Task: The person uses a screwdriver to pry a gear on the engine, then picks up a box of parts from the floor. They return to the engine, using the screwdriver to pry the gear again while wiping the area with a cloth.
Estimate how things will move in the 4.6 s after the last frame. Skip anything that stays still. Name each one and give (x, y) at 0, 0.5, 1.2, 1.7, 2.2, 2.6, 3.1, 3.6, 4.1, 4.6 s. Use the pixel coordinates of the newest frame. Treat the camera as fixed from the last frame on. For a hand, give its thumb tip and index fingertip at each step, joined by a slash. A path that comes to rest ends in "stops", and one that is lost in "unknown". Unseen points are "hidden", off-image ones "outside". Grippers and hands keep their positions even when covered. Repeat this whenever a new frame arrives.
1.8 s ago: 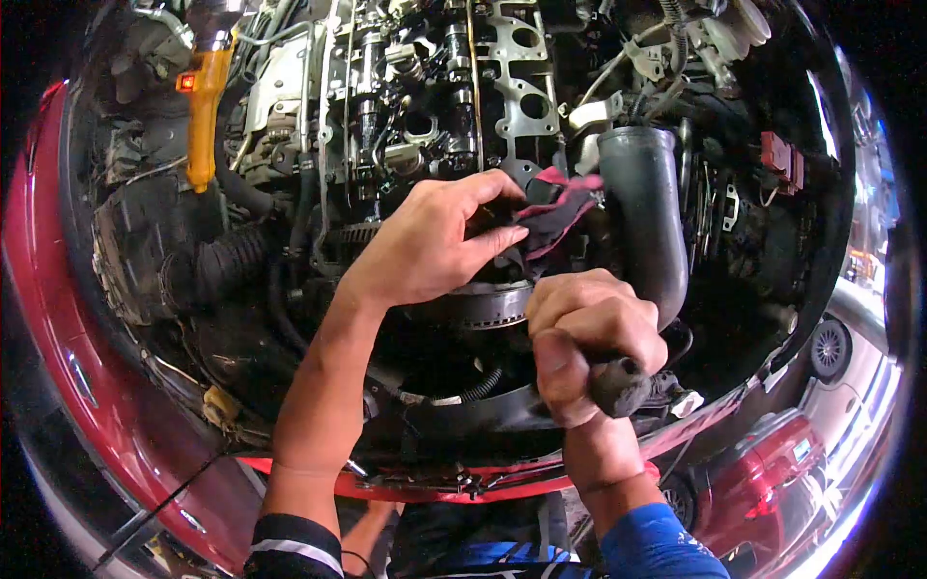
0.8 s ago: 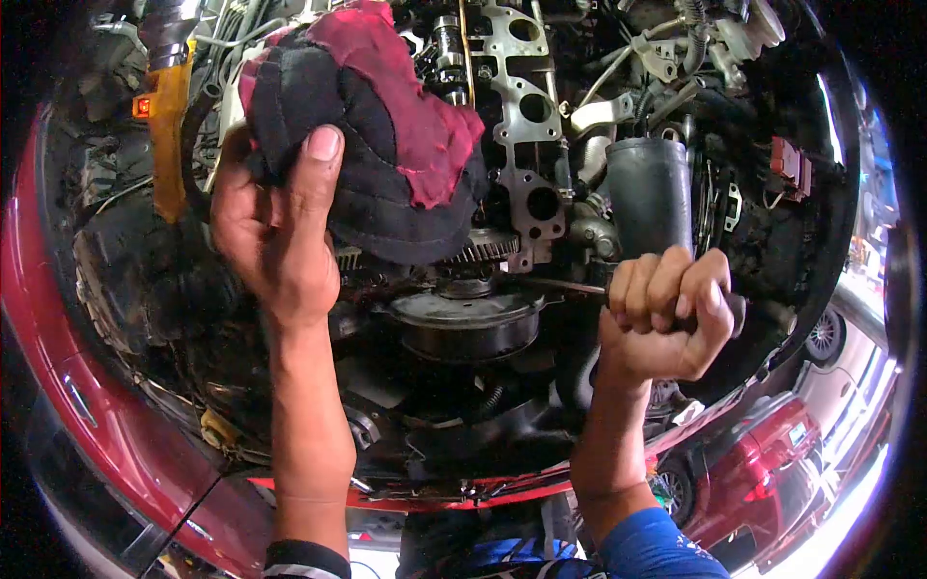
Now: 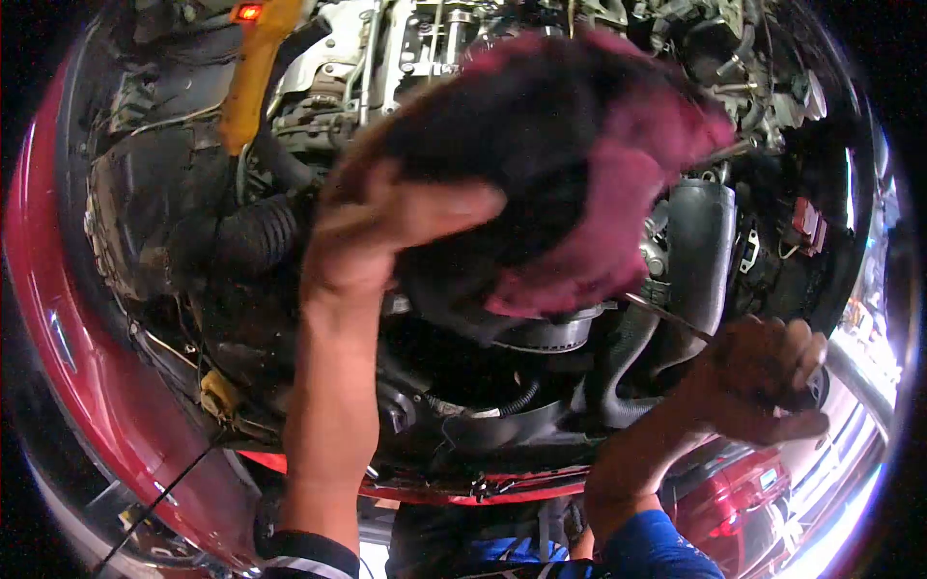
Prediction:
red and black cloth rag: (550, 174) (528, 227) (534, 235) (531, 222) (409, 141) (510, 205) (509, 200) (543, 244) (533, 231) (521, 233)
long black-handled screwdriver: (707, 339) (677, 439) (644, 381) (622, 355) (707, 368) (637, 386) (617, 398) (676, 422) (581, 448) (595, 377)
left hand: (490, 174)/(496, 100) (481, 240)/(483, 188) (489, 242)/(496, 192) (488, 243)/(491, 189) (329, 133)/(337, 51) (479, 230)/(496, 172) (474, 224)/(478, 166) (481, 249)/(514, 184) (470, 259)/(484, 199) (475, 241)/(482, 185)
right hand: (826, 427)/(797, 376) (710, 523)/(642, 431) (693, 452)/(596, 368) (687, 412)/(586, 344) (829, 483)/(793, 458) (792, 531)/(743, 488) (672, 468)/(583, 380) (743, 523)/(725, 513) (571, 497)/(537, 428) (677, 442)/(605, 387)

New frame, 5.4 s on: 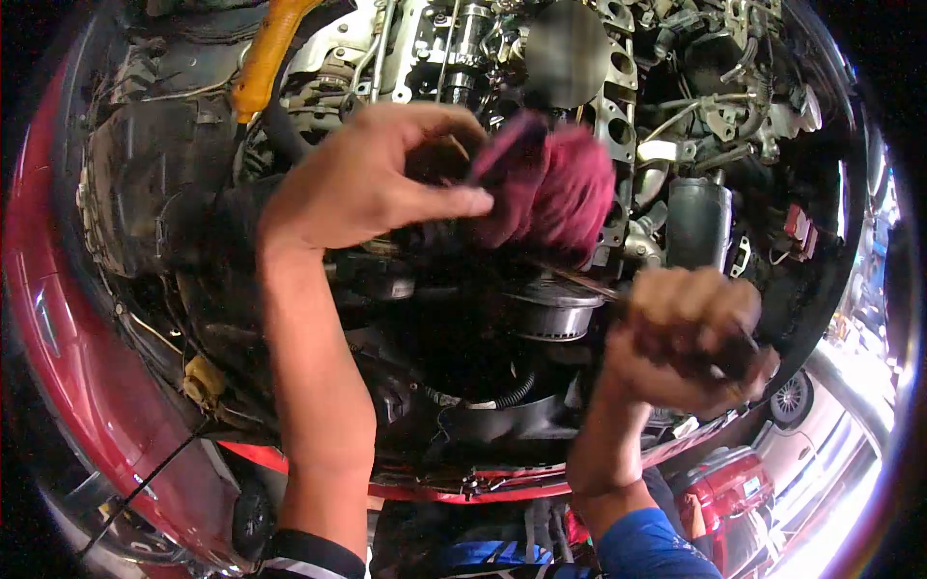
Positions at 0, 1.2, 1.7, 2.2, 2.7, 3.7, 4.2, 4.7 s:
red and black cloth rag: (539, 191) (534, 207) (537, 209) (532, 208) (546, 221) (486, 102) (521, 177) (518, 164)
long black-handled screwdriver: (626, 301) (560, 311) (655, 377) (661, 328) (685, 322) (667, 301) (671, 313) (708, 322)
left hand: (481, 210)/(490, 159) (484, 227)/(497, 170) (488, 218)/(499, 174) (489, 222)/(502, 166) (499, 234)/(516, 184) (479, 148)/(478, 59) (486, 214)/(477, 153) (509, 212)/(511, 160)
right hand: (782, 358)/(717, 348) (722, 461)/(647, 407) (694, 441)/(593, 375) (720, 359)/(626, 331) (747, 334)/(649, 325) (823, 332)/(758, 341) (827, 374)/(761, 367) (831, 332)/(788, 347)

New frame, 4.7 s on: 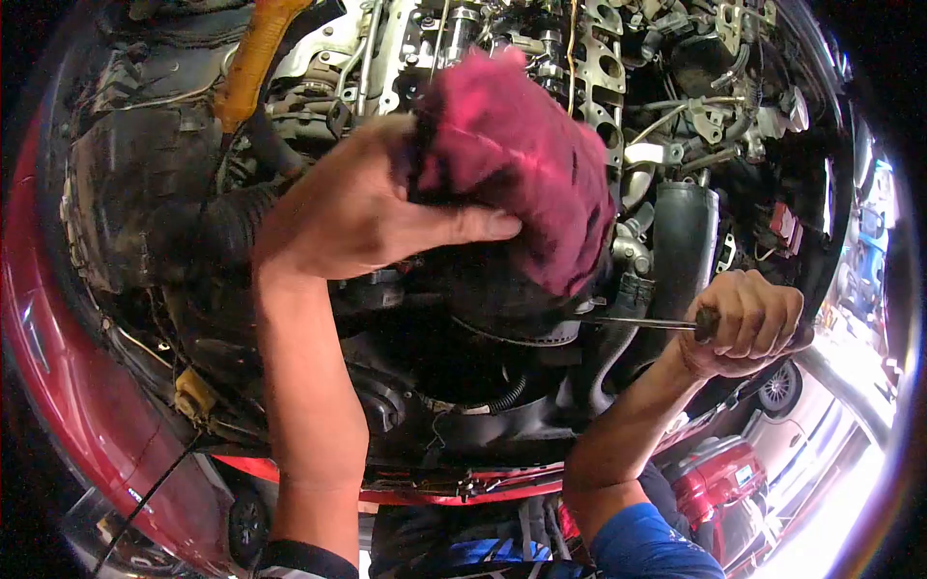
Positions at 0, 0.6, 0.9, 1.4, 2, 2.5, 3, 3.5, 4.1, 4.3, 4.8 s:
red and black cloth rag: (514, 177) (521, 216) (518, 215) (445, 129) (462, 129) (627, 275) (540, 315) (545, 313) (560, 316) (527, 313) (539, 331)
long black-handled screwdriver: (698, 324) (604, 423) (663, 372) (632, 286) (693, 288) (720, 295) (729, 304) (733, 306) (742, 306) stops
left hand: (507, 227)/(506, 172) (478, 236)/(464, 192) (479, 243)/(480, 197) (468, 167)/(458, 129) (357, 221)/(328, 138) (565, 290)/(527, 262) (521, 266)/(453, 300) (504, 276)/(479, 283) (525, 284)/(488, 298) (494, 280)/(463, 271) (530, 284)/(481, 285)
right hand: (819, 332)/(776, 346) (631, 499)/(550, 395) (713, 425)/(627, 375) (784, 308)/(723, 314) (800, 289)/(768, 300) (806, 297)/(776, 304) stops

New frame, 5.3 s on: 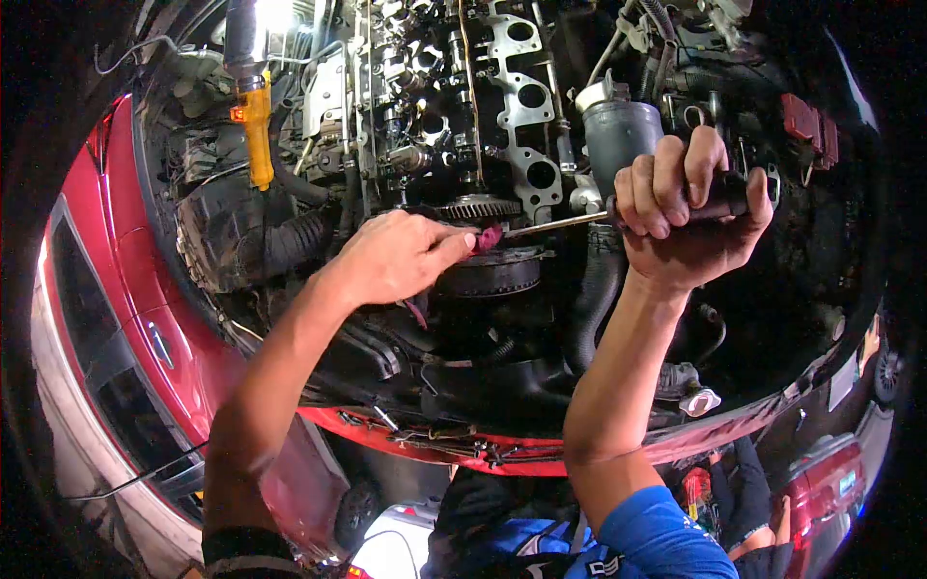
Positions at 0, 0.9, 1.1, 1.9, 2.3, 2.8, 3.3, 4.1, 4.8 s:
red and black cloth rag: (452, 261) (396, 400) (385, 398) stops
long black-handled screwdriver: (611, 214) (546, 206) (526, 198) (539, 186) (547, 182) (551, 184) (537, 201) (531, 199) (551, 200)
left hand: (467, 239)/(461, 245) (394, 417)/(387, 403) (398, 363)/(398, 348) (431, 239)/(445, 229) (435, 240)/(450, 228) (439, 239)/(455, 229) (382, 366)/(375, 338) (415, 263)/(414, 250) (406, 411)/(385, 369)
right hand: (769, 177)/(707, 200) (698, 140)/(616, 163) (666, 127)/(591, 128) (621, 92)/(620, 111) (615, 92)/(604, 114) (626, 102)/(610, 124) (649, 116)/(614, 125) (640, 113)/(601, 127) (695, 140)/(633, 137)

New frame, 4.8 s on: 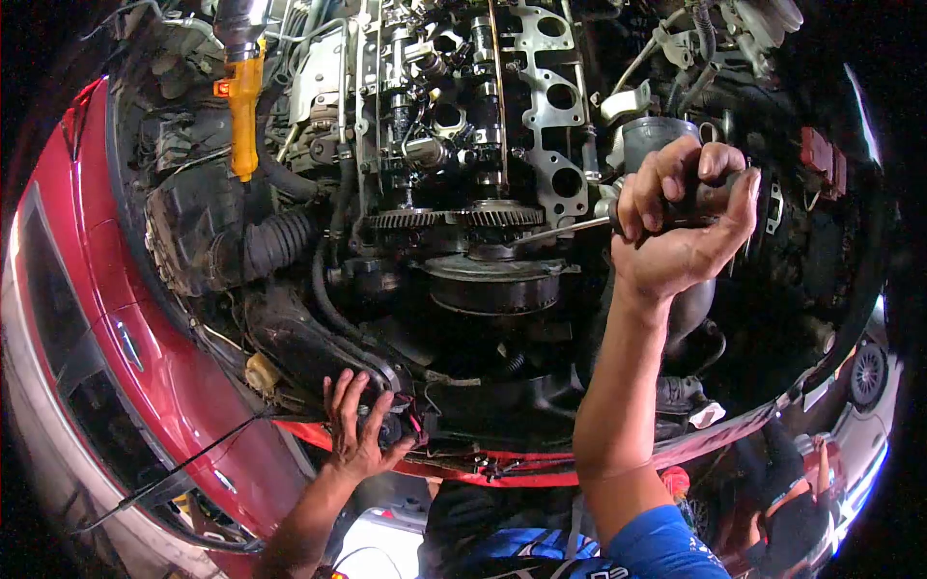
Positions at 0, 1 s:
long black-handled screwdriver: (613, 220) (659, 227)
left hand: (409, 434)/(387, 389) (405, 390)/(388, 355)
right hand: (765, 182)/(709, 166) (819, 215)/(772, 198)

